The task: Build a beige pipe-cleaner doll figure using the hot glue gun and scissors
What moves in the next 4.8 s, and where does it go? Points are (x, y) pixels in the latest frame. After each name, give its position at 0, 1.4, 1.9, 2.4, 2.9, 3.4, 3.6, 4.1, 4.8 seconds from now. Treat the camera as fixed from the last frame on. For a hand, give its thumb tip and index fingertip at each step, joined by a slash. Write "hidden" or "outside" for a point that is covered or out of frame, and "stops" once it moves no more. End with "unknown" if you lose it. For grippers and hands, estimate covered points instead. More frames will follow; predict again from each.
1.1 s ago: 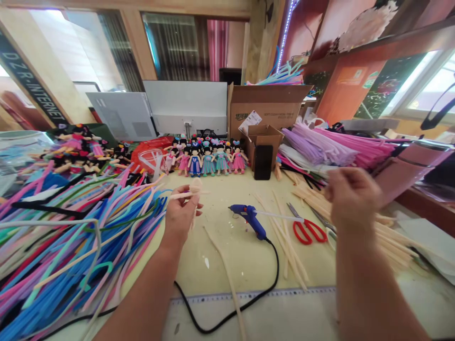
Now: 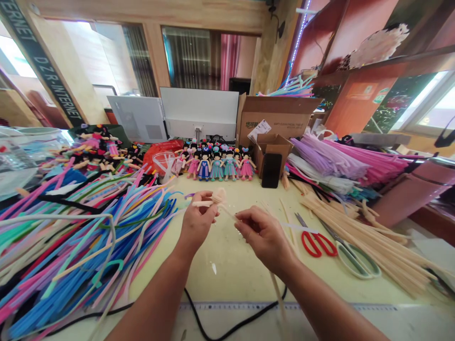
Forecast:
beige pipe-cleaner doll figure: (217, 200) (229, 207) (234, 210) (236, 210) stops
long beige pipe cleaner: (272, 275) (348, 257) (243, 218) (243, 218) (243, 218) hidden hidden hidden hidden
left hand: (219, 204)/(215, 197) (229, 214)/(227, 207) (235, 215)/(232, 209) stops
right hand: (236, 223)/(235, 225) (265, 227)/(262, 242) (250, 219)/(244, 223) (249, 220)/(247, 226) stops

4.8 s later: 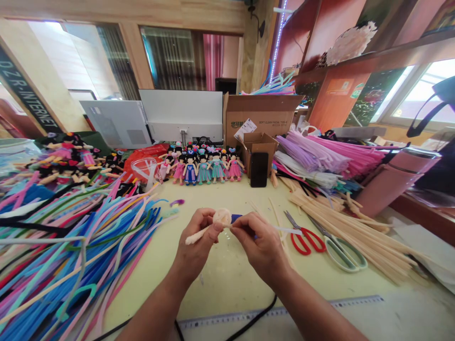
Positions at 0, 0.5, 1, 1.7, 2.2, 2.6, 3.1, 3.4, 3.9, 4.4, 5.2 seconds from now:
left hand: (221, 221)/(218, 219) (222, 222)/(219, 220) (223, 220)/(222, 222) (222, 224)/(222, 227) (223, 223)/(220, 228) (221, 221)/(219, 228) (226, 226)/(226, 223) (226, 227)/(227, 224) (228, 227)/(228, 225) stops

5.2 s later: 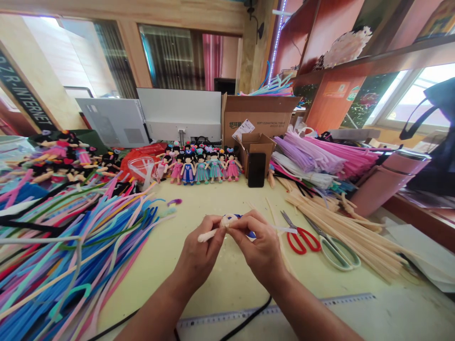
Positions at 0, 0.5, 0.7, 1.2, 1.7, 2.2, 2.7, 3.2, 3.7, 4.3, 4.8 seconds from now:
long beige pipe cleaner: (250, 238) (248, 237) hidden hidden hidden hidden hidden (239, 233) (241, 233) (240, 232) hidden
left hand: (224, 227)/(227, 224) (224, 228)/(226, 223) (223, 229)/(227, 224) (222, 225)/(224, 222) (226, 230)/(228, 225) (221, 224)/(221, 225) (217, 223)/(220, 223) (218, 223)/(222, 223) (222, 223)/(223, 225) (223, 222)/(224, 225) (216, 217)/(214, 220)
right hand: (230, 227)/(229, 233) (229, 227)/(227, 233) (231, 226)/(234, 235) (236, 225)/(235, 227) (235, 225)/(235, 224) (234, 227)/(231, 225) (239, 226)/(246, 239) (229, 232)/(231, 219) (230, 230)/(226, 223) (231, 228)/(225, 222) (231, 228)/(229, 226)

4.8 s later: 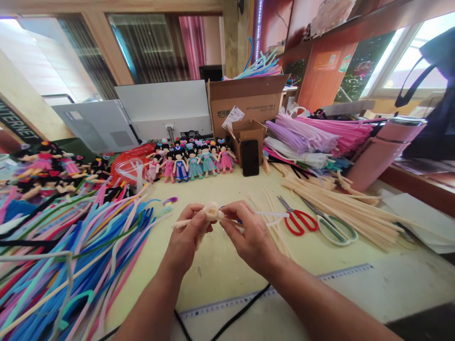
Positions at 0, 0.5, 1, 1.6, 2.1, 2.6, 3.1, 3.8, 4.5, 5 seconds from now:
beige pipe-cleaner doll figure: (210, 214) (212, 217) (211, 219) (212, 223) (211, 224) (211, 225) (212, 225) (212, 224) (214, 222) (217, 222)
left hand: (207, 212)/(207, 214) (209, 211)/(211, 216) (207, 211)/(208, 222) (210, 216)/(209, 225) (209, 214)/(210, 225) (209, 215)/(210, 225) (210, 215)/(210, 225) (209, 213)/(214, 225) (210, 217)/(213, 224) (214, 218)/(219, 227)
right hand: (223, 221)/(221, 219) (223, 220)/(225, 227) (220, 222)/(226, 227) (219, 225)/(226, 229) (222, 226)/(213, 214) (224, 226)/(214, 216) (222, 227)/(215, 220) (224, 226)/(216, 219) (223, 227)/(215, 219) (219, 227)/(219, 219)

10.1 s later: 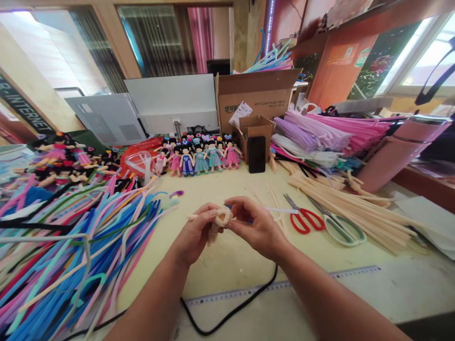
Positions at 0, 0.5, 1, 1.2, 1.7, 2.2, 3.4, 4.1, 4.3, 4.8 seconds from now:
blue hot glue gun: (227, 205) (227, 205) (227, 205) (227, 205) (227, 205) (227, 205) (227, 205) (227, 205) (227, 205) (247, 198)
beige pipe-cleaner doll figure: (220, 219) (221, 217) (223, 217) (223, 216) (224, 215) (229, 207) (204, 202) (176, 200) (180, 202) (192, 204)
long beige pipe cleaner: hidden (240, 221) (241, 221) (241, 221) (241, 220) hidden (224, 215) (231, 217) (237, 221) (255, 267)
left hand: (221, 212)/(223, 218) (219, 211)/(220, 216) (222, 209)/(223, 218) (216, 204)/(225, 219) (221, 207)/(226, 217) (227, 218)/(224, 202) (207, 199)/(207, 197) (174, 184)/(173, 188) (176, 184)/(181, 187) (187, 190)/(198, 192)
right hand: (224, 222)/(224, 207) (222, 228)/(224, 211) (224, 223)/(226, 213) (224, 223)/(226, 212) (225, 221)/(228, 214) (227, 209)/(234, 207) (230, 221)/(223, 202) (278, 241)/(288, 252) (256, 225)/(260, 222) (242, 208)/(239, 208)

